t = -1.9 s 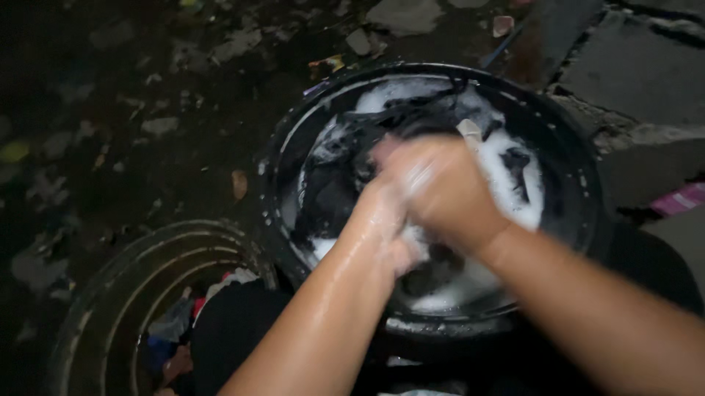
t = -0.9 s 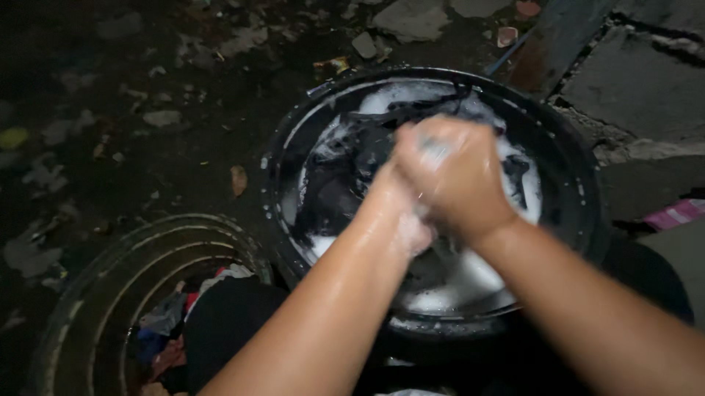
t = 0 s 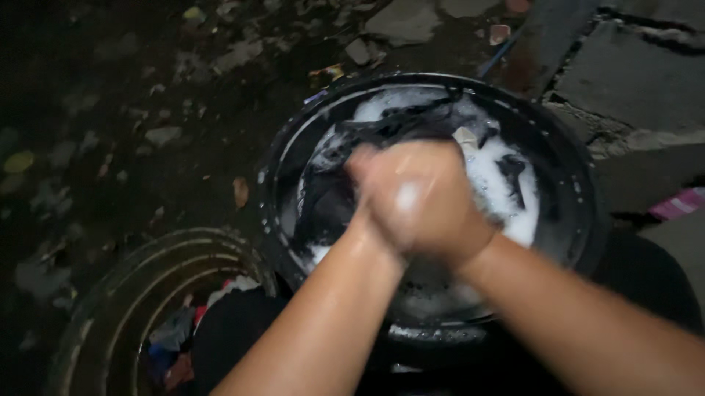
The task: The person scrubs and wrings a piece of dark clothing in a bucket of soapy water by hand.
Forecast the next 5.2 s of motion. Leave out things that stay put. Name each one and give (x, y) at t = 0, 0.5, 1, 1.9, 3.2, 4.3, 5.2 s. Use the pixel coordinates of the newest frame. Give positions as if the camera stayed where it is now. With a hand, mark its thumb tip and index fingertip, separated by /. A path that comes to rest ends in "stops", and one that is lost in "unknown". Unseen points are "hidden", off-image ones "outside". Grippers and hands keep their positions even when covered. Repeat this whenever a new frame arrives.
dark grey garment with green and yellow waistband: (424, 262) (446, 210) (438, 155) (424, 208) (423, 140) (436, 205) (444, 189)
left hand: (407, 139)/(437, 146) (430, 126)/(457, 151) (381, 105)/(420, 115) (431, 130)/(420, 169) (362, 42)/(396, 73) (414, 124)/(435, 146) (428, 159)/(406, 127)
right hand: (374, 165)/(382, 169) (431, 121)/(429, 123) (486, 58)/(465, 78) (456, 139)/(449, 151) (426, 167)/(406, 171) (444, 166)/(439, 146) (437, 137)/(429, 155)

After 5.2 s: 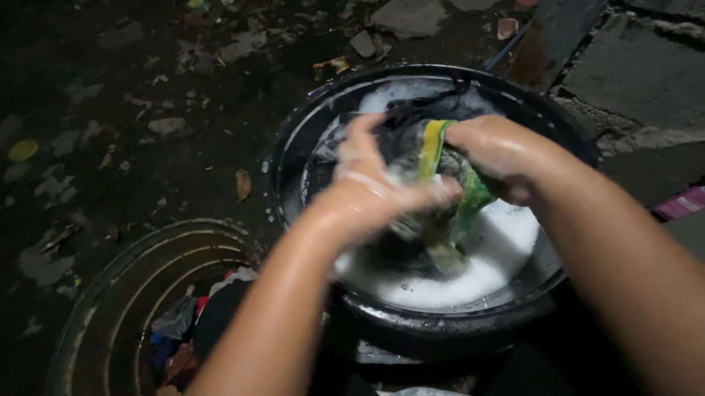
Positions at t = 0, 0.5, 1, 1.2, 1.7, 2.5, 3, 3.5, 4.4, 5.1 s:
dark grey garment with green and yellow waistband: (441, 187) (462, 154) (432, 175) (409, 171) (428, 161) (428, 182) (441, 233) (442, 216) (444, 235) (425, 183)
left hand: (423, 157)/(401, 124) (394, 170)/(406, 176) (361, 91)/(425, 126) (335, 86)/(413, 108) (405, 154)/(431, 174) (366, 98)/(408, 122) (420, 140)/(460, 157) (419, 189)/(408, 199) (430, 137)/(456, 148) (406, 86)/(388, 105)
right hand: (433, 134)/(426, 153) (499, 85)/(483, 93) (507, 98)/(446, 130) (480, 134)/(443, 157) (387, 194)/(384, 192) (482, 126)/(456, 159) (394, 150)/(400, 159) (451, 143)/(457, 157) (400, 124)/(414, 153) (458, 115)/(442, 127)

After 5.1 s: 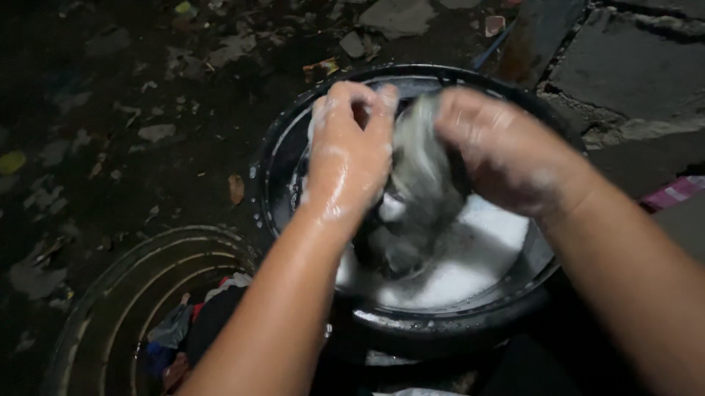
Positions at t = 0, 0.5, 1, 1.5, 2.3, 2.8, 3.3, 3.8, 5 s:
dark grey garment with green and yellow waistband: (416, 181) (449, 183) (447, 229) (444, 212) (425, 242) (445, 240) (434, 238) (445, 210) (436, 225)
left hand: (395, 84)/(378, 103) (393, 83)/(419, 108) (417, 141)/(448, 148) (452, 142)/(468, 157) (419, 138)/(451, 145) (447, 280)/(429, 266) (419, 184)/(423, 206) (428, 133)/(455, 143) (410, 134)/(437, 143)
right hand: (447, 112)/(432, 125) (466, 158)/(464, 150) (397, 118)/(402, 150) (447, 118)/(433, 127) (400, 149)/(409, 154) (452, 242)/(449, 242) (461, 223)/(463, 226) (410, 101)/(415, 129) (384, 107)/(402, 140)

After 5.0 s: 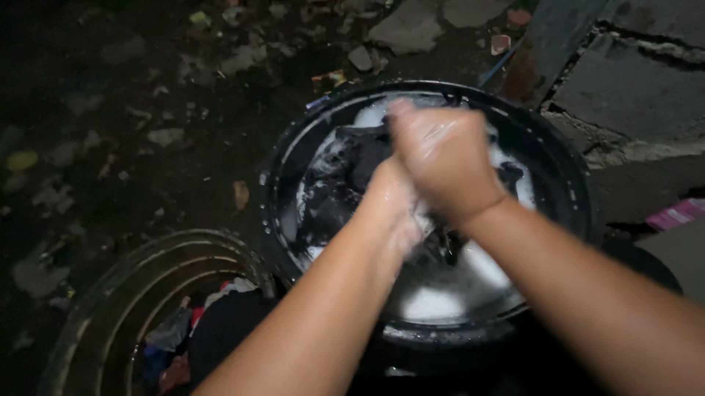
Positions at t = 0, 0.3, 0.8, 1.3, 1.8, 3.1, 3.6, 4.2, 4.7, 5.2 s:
dark grey garment with green and yellow waistband: (435, 233) (417, 204) (432, 178) (422, 180) (425, 264) (416, 216) (385, 153) (404, 202) (420, 168) (449, 228)
left hand: (409, 144)/(435, 152) (368, 113)/(396, 130) (390, 117)/(409, 164) (355, 114)/(393, 127) (414, 144)/(442, 156) (414, 128)/(438, 148) (316, 84)/(357, 106) (405, 144)/(433, 151) (363, 72)/(391, 94) (431, 148)/(453, 157)
right hand: (383, 118)/(401, 150) (410, 144)/(405, 169) (432, 114)/(427, 103) (462, 103)/(456, 126) (377, 147)/(388, 176) (397, 134)/(405, 142) (440, 134)/(437, 125) (380, 193)/(390, 193) (475, 103)/(460, 120) (402, 116)/(408, 147)

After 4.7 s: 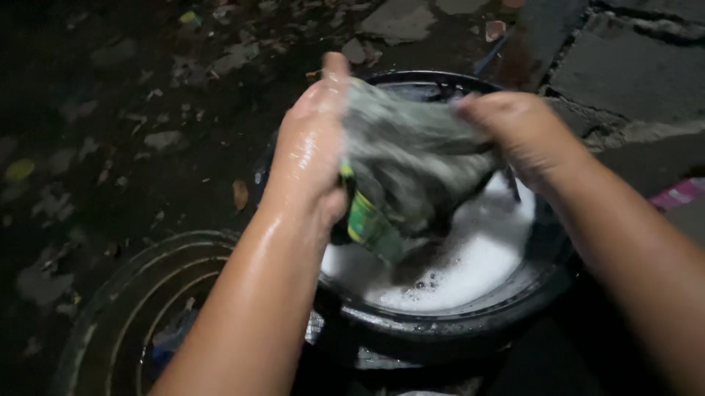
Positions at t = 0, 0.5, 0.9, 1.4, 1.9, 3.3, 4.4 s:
dark grey garment with green and yellow waistband: (410, 165) (441, 225) (452, 192) (480, 170) (432, 216) (415, 183) (425, 173)
left hand: (346, 70)/(377, 91) (422, 143)/(445, 152) (448, 110)/(445, 116) (393, 110)/(428, 116) (427, 134)/(466, 181) (398, 89)/(423, 104) (414, 110)/(433, 129)
right hand: (463, 97)/(449, 114) (388, 113)/(396, 145) (480, 67)/(476, 107) (372, 145)/(375, 157) (393, 97)/(411, 114) (443, 94)/(416, 119) (424, 118)/(429, 115)

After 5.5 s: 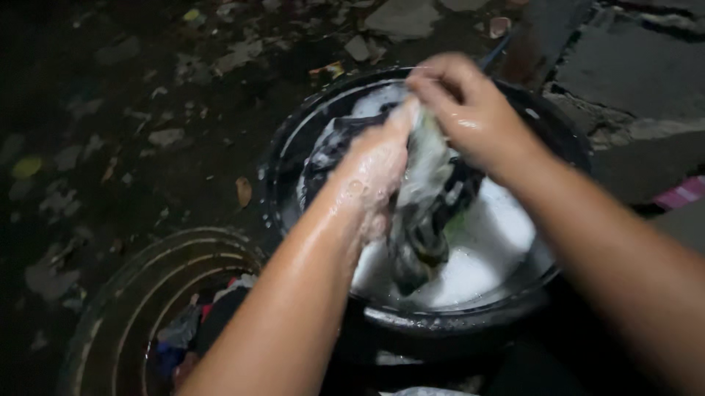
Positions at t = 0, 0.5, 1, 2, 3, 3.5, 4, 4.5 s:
dark grey garment with green and yellow waistband: (427, 198) (464, 170) (434, 223) hidden (430, 161) (412, 130) (443, 138) (413, 200)
left hand: (400, 96)/(429, 121) (393, 109)/(436, 112) (405, 136)/(427, 142) (360, 107)/(394, 107) (364, 60)/(398, 82) (342, 94)/(375, 111) (408, 115)/(439, 122) (403, 120)/(431, 145)
right hand: (409, 85)/(417, 98) (333, 137)/(368, 172) (373, 78)/(394, 122) (359, 149)/(372, 139) (512, 53)/(468, 90) (446, 76)/(427, 99) (369, 147)/(381, 162) (390, 127)/(400, 120)

